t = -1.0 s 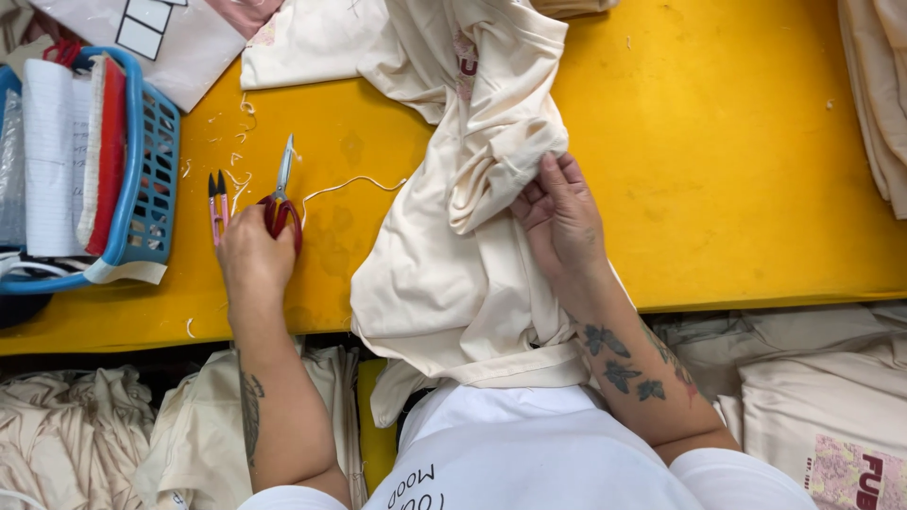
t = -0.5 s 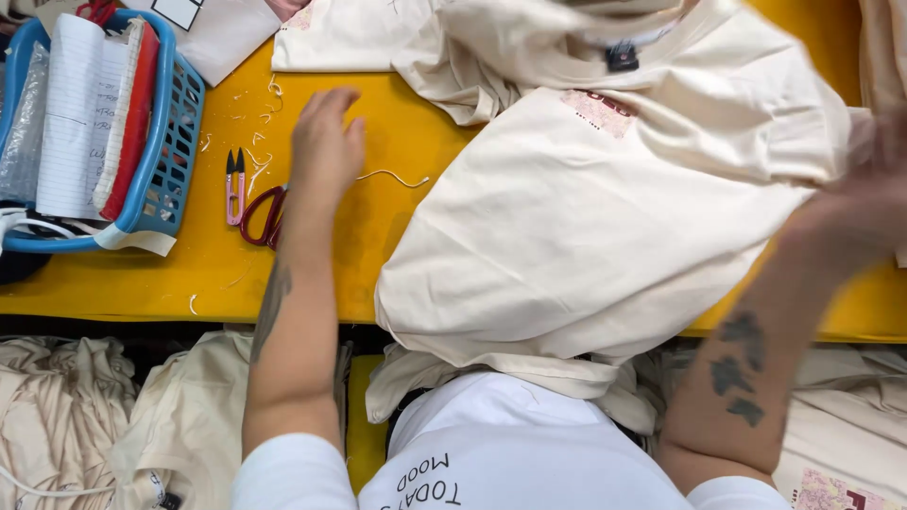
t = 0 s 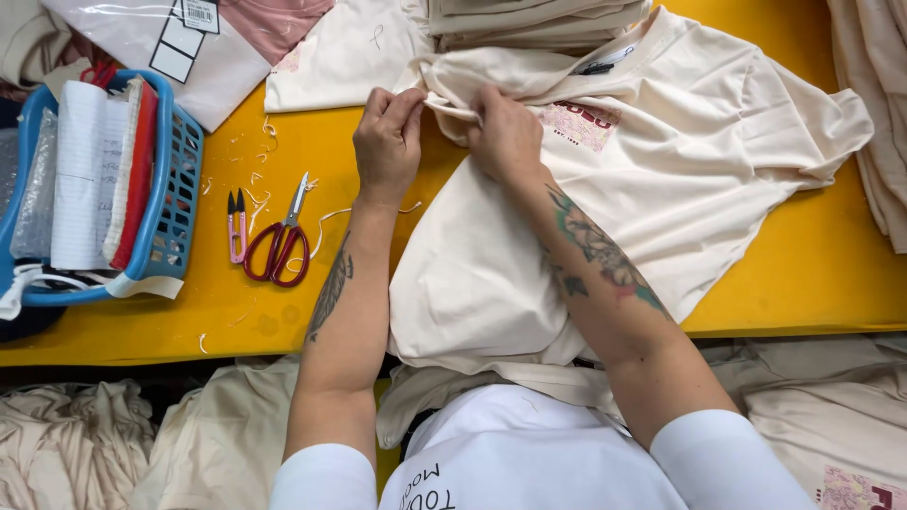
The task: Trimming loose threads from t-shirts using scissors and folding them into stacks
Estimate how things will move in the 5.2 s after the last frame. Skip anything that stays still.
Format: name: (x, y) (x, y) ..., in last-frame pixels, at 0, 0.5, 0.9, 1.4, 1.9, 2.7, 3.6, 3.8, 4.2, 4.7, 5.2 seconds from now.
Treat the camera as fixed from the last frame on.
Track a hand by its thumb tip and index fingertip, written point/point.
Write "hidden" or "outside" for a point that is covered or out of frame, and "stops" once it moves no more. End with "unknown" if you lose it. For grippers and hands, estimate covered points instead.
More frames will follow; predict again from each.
cream t-shirt with pink chest logo: (616, 191) (620, 194) (613, 190) (605, 192) (601, 204) (442, 269) (444, 268) (447, 269) (445, 273) (452, 270) (452, 270)
red-handled scissors: (288, 231) (288, 231) (288, 231) (288, 231) (277, 230) (273, 257) stops
left hand: (418, 100)/(423, 91) (421, 139)/(409, 111) (408, 106)/(402, 85) (389, 165)/(393, 146) (299, 240)/(283, 223) (341, 227)/(323, 227) (347, 230)/(325, 227) stops
right hand: (469, 127)/(478, 108) (541, 86)/(510, 83) (527, 95)/(535, 68) (573, 178)/(540, 161) (539, 207)/(560, 181) (448, 217)/(442, 206) (456, 216)/(452, 195) (457, 217)/(454, 197) (454, 221)/(453, 198) (464, 216)/(461, 193) (461, 218)/(462, 191)

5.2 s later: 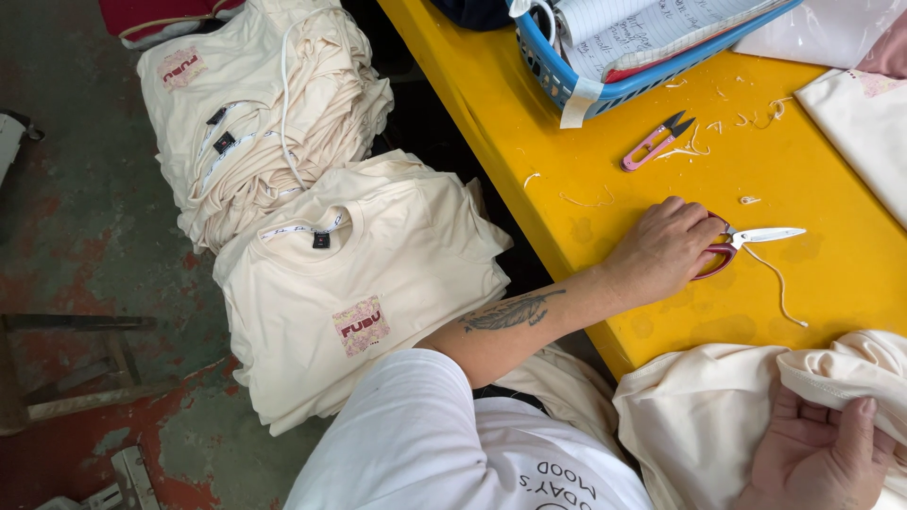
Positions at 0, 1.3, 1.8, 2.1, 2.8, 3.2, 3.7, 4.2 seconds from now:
right hand: (861, 402)/(885, 382) (860, 403)/(874, 384) (860, 402)/(861, 378) (860, 404)/(869, 381) stops

